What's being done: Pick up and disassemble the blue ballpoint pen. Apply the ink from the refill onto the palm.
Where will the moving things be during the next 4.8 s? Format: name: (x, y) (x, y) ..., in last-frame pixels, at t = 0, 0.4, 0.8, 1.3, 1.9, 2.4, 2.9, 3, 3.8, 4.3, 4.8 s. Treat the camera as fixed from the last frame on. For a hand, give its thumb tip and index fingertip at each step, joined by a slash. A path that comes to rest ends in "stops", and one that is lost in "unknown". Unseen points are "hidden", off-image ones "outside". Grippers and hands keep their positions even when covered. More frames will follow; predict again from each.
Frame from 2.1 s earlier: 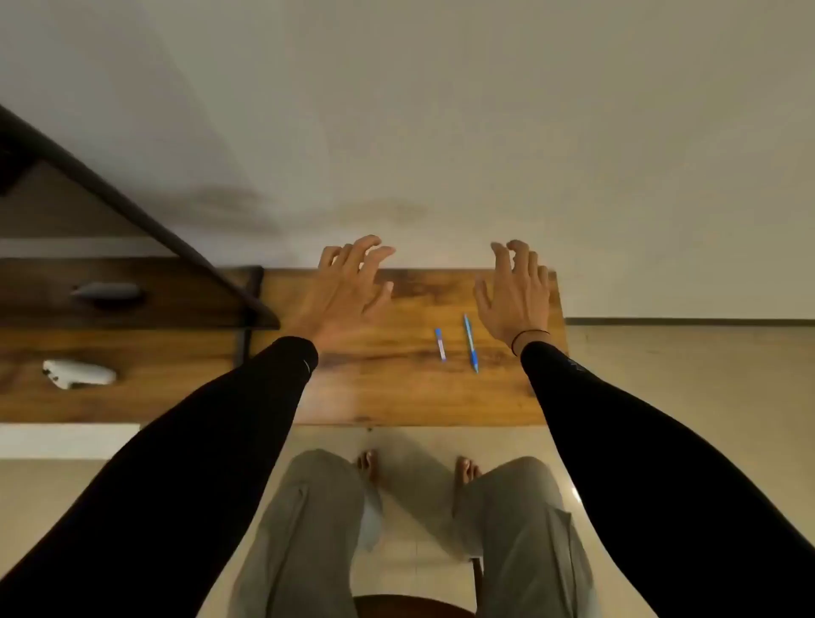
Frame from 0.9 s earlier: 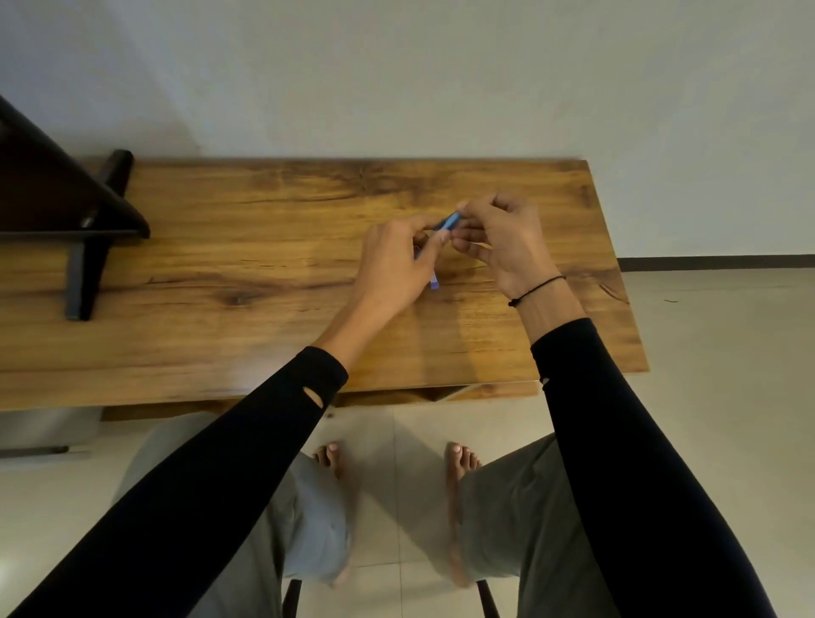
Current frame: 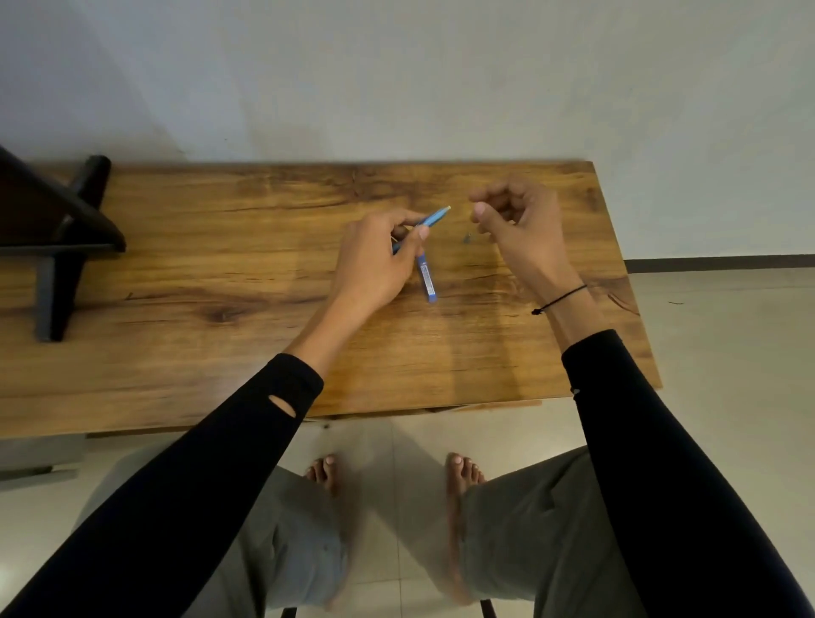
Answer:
blue pen (mechanical pencil): (420, 227) (430, 228) (414, 224) (388, 238) hidden hidden hidden hidden hidden hidden hidden
transparent refill tube with label: (427, 279) (427, 279) (427, 279) (427, 279) (431, 236) (425, 235) (414, 237) (408, 228) (438, 212) (460, 210) (440, 217)
small blue tube cap: (420, 257) (420, 257) (420, 257) (420, 257) (430, 225) (441, 220) (460, 213) (459, 229) (440, 268) stops
left hand: (424, 224)/(429, 216) (435, 226)/(439, 212) (416, 223)/(421, 216) (390, 226)/(385, 239) (406, 206)/(407, 228) (419, 231)/(429, 233) (415, 233)/(428, 240) (409, 225)/(421, 231) (451, 211)/(458, 194) (470, 217)/(487, 201) (458, 221)/(463, 205)
right hand: (476, 208)/(476, 200) (464, 212)/(468, 212) (485, 248)/(493, 250) (448, 230)/(450, 233) (430, 243)/(441, 267) (448, 210)/(448, 214) (467, 215)/(462, 225) (467, 227)/(465, 241) (535, 173)/(465, 161) (572, 155)/(478, 136) (584, 152)/(489, 135)

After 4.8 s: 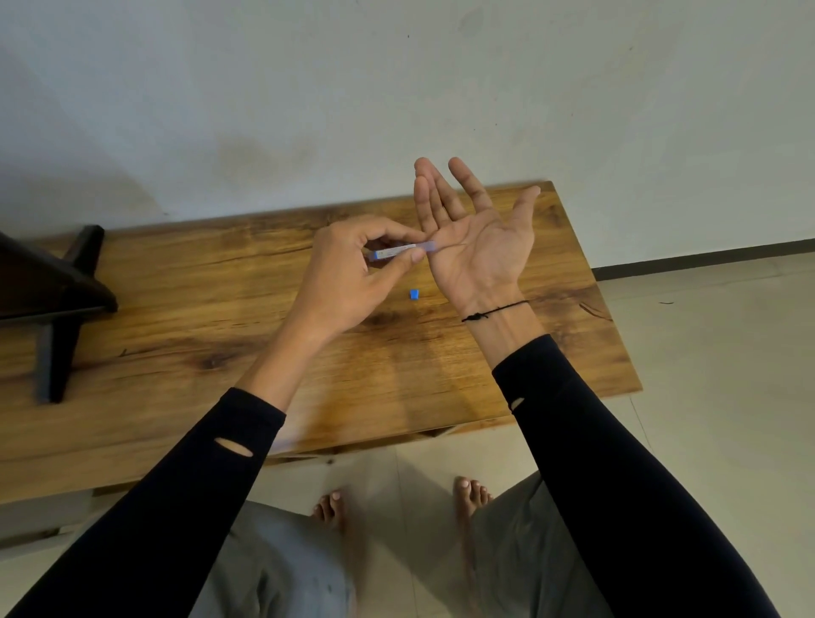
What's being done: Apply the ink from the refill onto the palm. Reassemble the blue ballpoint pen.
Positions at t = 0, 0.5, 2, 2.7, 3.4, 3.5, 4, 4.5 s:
blue pen (mechanical pencil): hidden (332, 315) (332, 315) (332, 315) (332, 315) (332, 315) (332, 315) (354, 272)
transparent refill tube with label: (401, 250) (408, 314) (404, 321) stops
thin dark refill lead: (448, 247) (447, 248) (433, 261) (434, 261) hidden hidden hidden hidden
left hand: (419, 251)/(423, 237) (420, 310)/(417, 306) (411, 254)/(407, 257) (422, 271)/(420, 267) (401, 252)/(401, 256) (389, 242)/(388, 246) (382, 244)/(377, 248) (371, 269)/(358, 268)
right hand: (528, 177)/(443, 170) (527, 177)/(442, 170) (496, 182)/(419, 183) (495, 182)/(426, 187) (462, 182)/(413, 189) (412, 207)/(401, 211) (384, 237)/(386, 238) (409, 227)/(412, 228)

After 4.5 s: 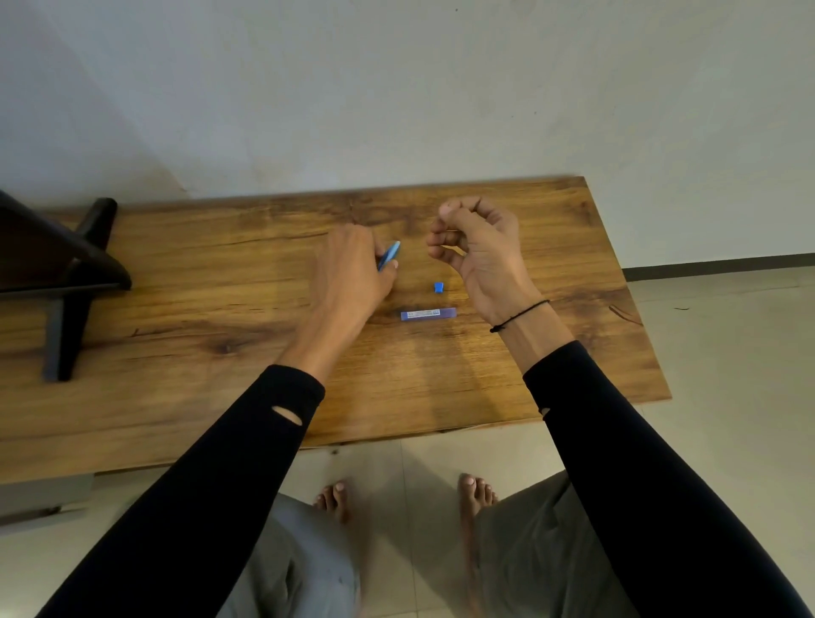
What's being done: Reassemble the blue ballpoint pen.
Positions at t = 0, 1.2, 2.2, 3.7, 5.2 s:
blue pen (mechanical pencil): (385, 260) (417, 205) (410, 203) (419, 229) (415, 235)
tiny white eraser plug: hidden hidden (479, 267) hidden (449, 222)
left hand: (395, 258)/(381, 257) (412, 216)/(415, 206) (410, 215)/(411, 207) (420, 233)/(419, 223) (421, 241)/(418, 229)
right hand: (441, 216)/(445, 217) (450, 181)/(453, 174) (505, 243)/(488, 239) (452, 217)/(453, 211) (453, 225)/(458, 213)

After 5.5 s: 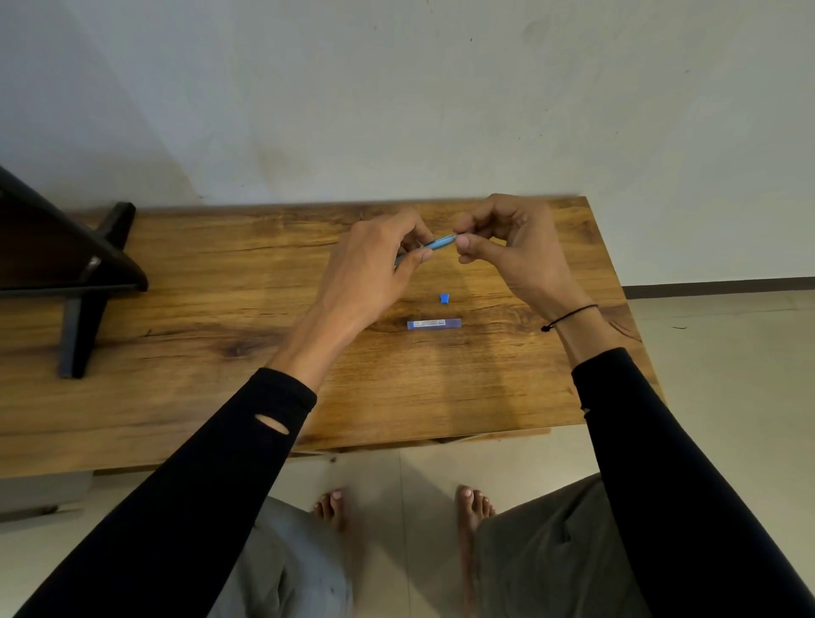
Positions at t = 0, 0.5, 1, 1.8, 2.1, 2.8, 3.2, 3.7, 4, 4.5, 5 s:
blue pen (mechanical pencil): (429, 247) (436, 240) (478, 150) outside outside outside outside outside (679, 31) (522, 155) (491, 282)
translucent pen end cap: hidden hidden (544, 125) outside outside outside outside outside outside (539, 79) (475, 239)
left hand: (430, 254)/(428, 242) (433, 243)/(428, 238) (439, 188)/(436, 164) (388, 45)/(413, 66) (394, 38)/(424, 56) (413, 65)/(432, 76) (419, 71)/(431, 83) (420, 75)/(433, 87) (417, 90)/(433, 102) (506, 196)/(501, 213) (449, 316)/(434, 300)
right hand: (457, 241)/(461, 230) (456, 232)/(462, 234) (516, 135)/(500, 132) outside outside outside outside outside outside (518, 117)/(506, 134) (485, 266)/(494, 260)

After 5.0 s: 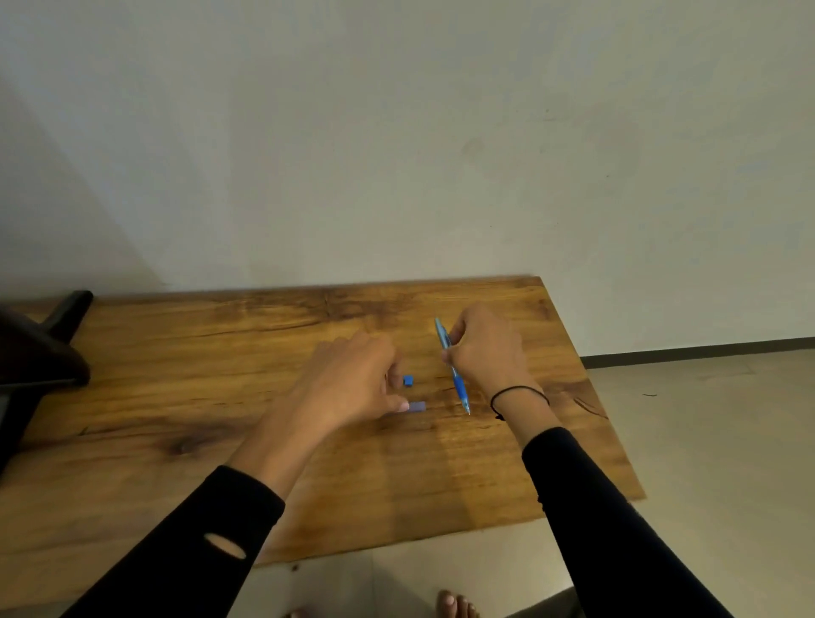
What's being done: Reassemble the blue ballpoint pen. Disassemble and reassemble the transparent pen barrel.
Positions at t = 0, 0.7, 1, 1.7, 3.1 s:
blue pen (mechanical pencil): (452, 366) (441, 379) stops
transparent refill tube with label: (409, 406) (391, 383) (371, 381) (381, 354) (399, 379)
small blue tube cap: (407, 381) (407, 381) hidden hidden (391, 351)
left hand: (412, 402)/(396, 384) (390, 383)/(375, 386) (373, 383)/(356, 379) (383, 358)/(375, 355) (386, 333)/(375, 344)
right hand: (448, 347)/(456, 341) (431, 345)/(427, 341) (408, 370)/(403, 369) (400, 341)/(407, 341) (397, 405)/(387, 339)

